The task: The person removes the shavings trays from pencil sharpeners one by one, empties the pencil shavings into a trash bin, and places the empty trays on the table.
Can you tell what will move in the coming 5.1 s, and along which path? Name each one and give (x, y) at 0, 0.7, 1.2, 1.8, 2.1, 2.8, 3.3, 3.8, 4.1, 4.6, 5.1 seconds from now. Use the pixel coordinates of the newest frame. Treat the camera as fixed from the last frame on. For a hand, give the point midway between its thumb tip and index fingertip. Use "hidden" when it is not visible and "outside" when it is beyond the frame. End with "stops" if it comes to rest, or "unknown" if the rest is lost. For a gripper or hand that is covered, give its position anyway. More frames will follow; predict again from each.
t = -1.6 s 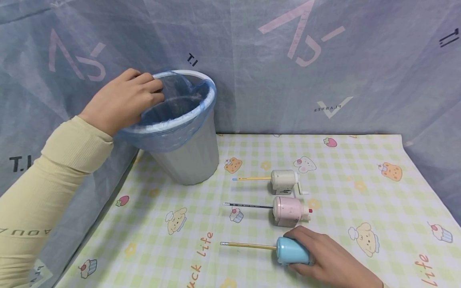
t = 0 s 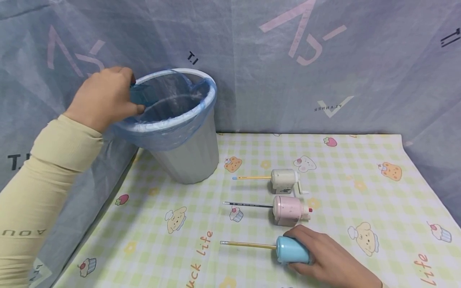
translucent blue shavings tray: (142, 96) (147, 92) (146, 92) (143, 90) (143, 90) (142, 94) (148, 97) (161, 106) (171, 113) (183, 128) (191, 148)
left hand: (135, 98) (140, 93) (138, 94) (132, 94) (134, 94) (133, 98) (139, 102) (150, 112) (161, 120) (172, 134) (179, 157)

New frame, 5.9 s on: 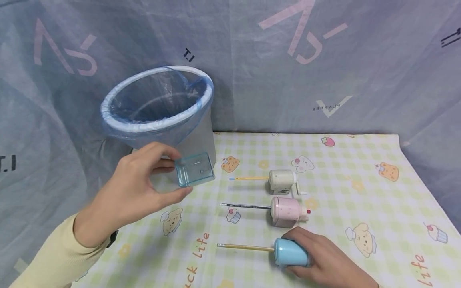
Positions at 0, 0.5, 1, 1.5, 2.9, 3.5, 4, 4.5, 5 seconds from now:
translucent blue shavings tray: (194, 170) (200, 182) (206, 198) (218, 218) (230, 243) (231, 247) stops
left hand: (184, 178) (190, 190) (198, 204) (212, 223) (223, 247) (225, 251) (225, 251) (219, 246) (210, 221)
right hand: (282, 257) (283, 258) (283, 258) (282, 257) (282, 257) (283, 258) (283, 257) (285, 256) (299, 225)

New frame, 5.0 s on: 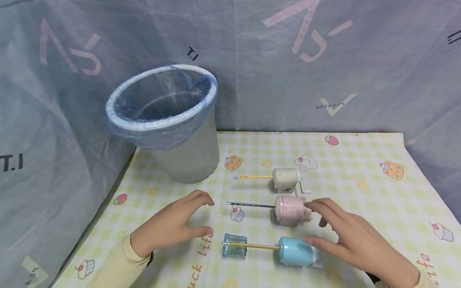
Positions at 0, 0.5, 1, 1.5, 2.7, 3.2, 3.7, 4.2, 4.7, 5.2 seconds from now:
left hand: (215, 219) (226, 205) (229, 205) (232, 203) (238, 205) (238, 204) (237, 202) (234, 202) (235, 200) (236, 204)
right hand: (304, 224) (293, 210) (293, 209) (286, 209) (284, 209) (284, 208) (284, 208) (285, 208) (287, 207) (288, 205)

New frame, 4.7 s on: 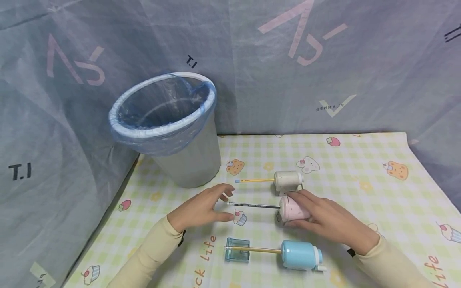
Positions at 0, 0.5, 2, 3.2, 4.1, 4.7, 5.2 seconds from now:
pink sharpener with black pencil: (295, 210) (295, 208) (295, 203) (290, 203) (286, 204) stops
left hand: (236, 203) (237, 207) (246, 201) (270, 208) (279, 211) stops
right hand: (288, 210) (289, 207) (291, 202) (283, 203) (279, 203) stops

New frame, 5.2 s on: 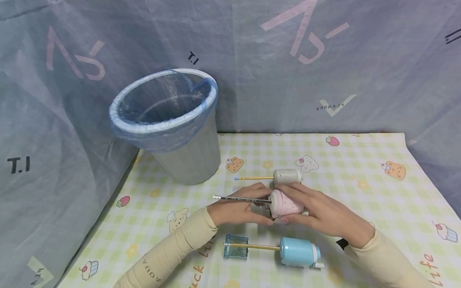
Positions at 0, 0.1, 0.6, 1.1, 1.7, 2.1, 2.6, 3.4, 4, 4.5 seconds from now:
pink sharpener with black pencil: (287, 204) (288, 204) (288, 204) (289, 204) (290, 205) (292, 206) (293, 208) (294, 209) stops
translucent gray shavings tray: (268, 209) (267, 209) (267, 209) (266, 208) (265, 207) (265, 207) (262, 207) (258, 206) (254, 205) (249, 203)
left hand: (279, 209) (278, 207) (276, 209) (272, 210) (267, 209) (266, 209) (262, 210) (255, 207) (251, 206) (247, 205)
right hand: (280, 202) (280, 203) (281, 203) (282, 203) (283, 203) (284, 205) (287, 206) (288, 208) (290, 210) (293, 207)

